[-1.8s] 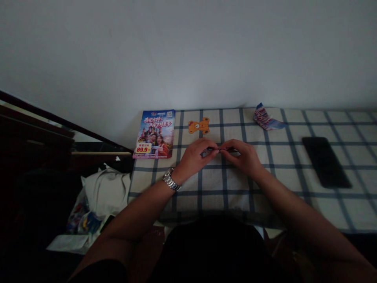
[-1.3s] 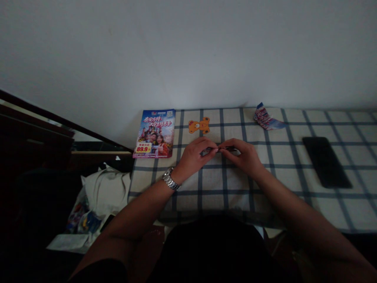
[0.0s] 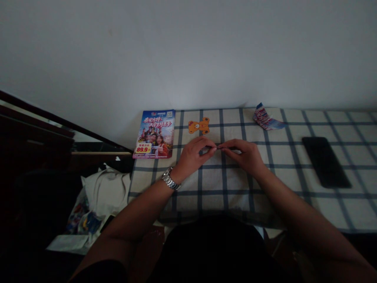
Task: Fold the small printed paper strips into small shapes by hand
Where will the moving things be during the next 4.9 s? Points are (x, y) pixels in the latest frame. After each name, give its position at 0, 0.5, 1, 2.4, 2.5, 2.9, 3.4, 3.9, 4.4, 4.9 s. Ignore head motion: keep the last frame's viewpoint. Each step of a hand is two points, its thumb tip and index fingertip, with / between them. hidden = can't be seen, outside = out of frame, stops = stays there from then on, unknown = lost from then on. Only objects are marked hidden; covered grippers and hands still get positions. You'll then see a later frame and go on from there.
printed paper folded into a boat: (218, 146) (218, 145) (212, 139) (220, 142) (220, 142) (219, 141) (220, 141) (220, 141) (218, 145) (218, 142)
left hand: (215, 149)/(215, 150) (213, 149)/(214, 147) (208, 143)/(207, 142) (217, 150)/(218, 144) (216, 150)/(218, 145) (217, 151)/(217, 143) (216, 150)/(218, 143) (217, 149)/(216, 148) (214, 148)/(213, 148) (220, 153)/(218, 137)
right hand: (223, 150)/(219, 148) (225, 148)/(222, 147) (226, 143)/(231, 142) (221, 149)/(224, 145) (220, 150)/(223, 145) stops

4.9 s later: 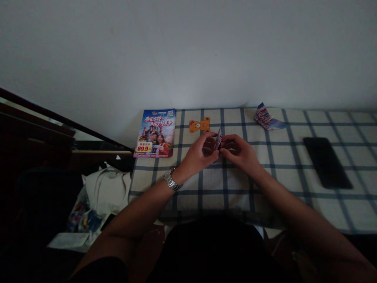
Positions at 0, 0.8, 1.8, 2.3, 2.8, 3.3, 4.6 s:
left hand: (220, 152)/(218, 137) (218, 152)/(215, 133) (217, 152)/(216, 139) (215, 150)/(213, 152) (214, 148)/(212, 151) (214, 150)/(212, 152) (221, 152)/(216, 148)

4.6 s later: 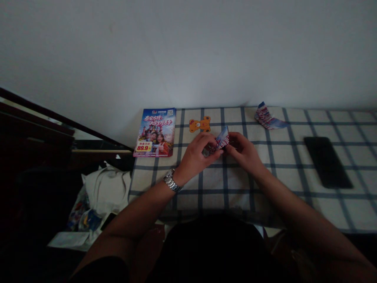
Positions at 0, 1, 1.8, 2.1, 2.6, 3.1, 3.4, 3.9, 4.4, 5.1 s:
left hand: (222, 152)/(217, 148) (212, 147)/(214, 146) (212, 148)/(215, 147) (212, 149)/(215, 147) (211, 147)/(214, 142) (211, 150)/(210, 144) (211, 150)/(210, 144) (212, 150)/(211, 144) (212, 149)/(211, 143) (212, 147)/(211, 142)
right hand: (224, 146)/(224, 138) (227, 150)/(223, 142) (224, 150)/(222, 148) (226, 150)/(225, 144) (228, 149)/(229, 144) (228, 149)/(230, 144) (228, 149)/(230, 145) (229, 149)/(232, 146) (229, 149)/(233, 146) (261, 130)/(262, 124)

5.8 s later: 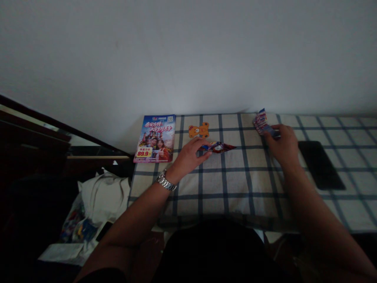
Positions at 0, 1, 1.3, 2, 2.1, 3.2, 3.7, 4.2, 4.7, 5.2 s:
printed paper folded into a boat: (218, 147) (221, 153) (222, 154) (221, 155) (221, 155) (221, 153) (221, 154) (220, 155) stops
printed paper boat with blue tips: (265, 127) (234, 135) (229, 139) (225, 142) (224, 142) (222, 144) (221, 144) (219, 145) stops
left hand: (210, 153)/(212, 146) (211, 150)/(211, 149) (213, 150)/(212, 148) (213, 151)/(212, 149) (212, 151)/(212, 149) (211, 150)/(211, 147) (211, 149)/(209, 145) (211, 150)/(210, 135) (209, 150)/(208, 138) (212, 152)/(213, 142)
right hand: (266, 133)/(270, 129) (243, 140)/(243, 138) (239, 143)/(239, 141) (235, 146)/(233, 141) (235, 147)/(233, 141) (234, 150)/(232, 147) (234, 152)/(232, 148) (234, 154)/(230, 150) (232, 155)/(229, 152) (232, 156)/(228, 154)

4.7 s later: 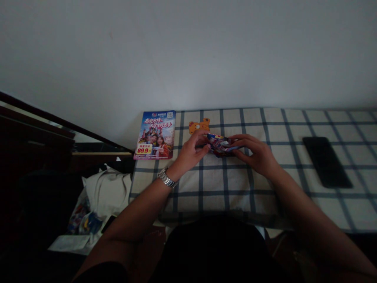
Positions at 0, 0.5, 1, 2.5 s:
right hand: (234, 152)/(230, 149) (233, 153)/(229, 151) (233, 152)/(228, 145) (227, 163)/(226, 138)

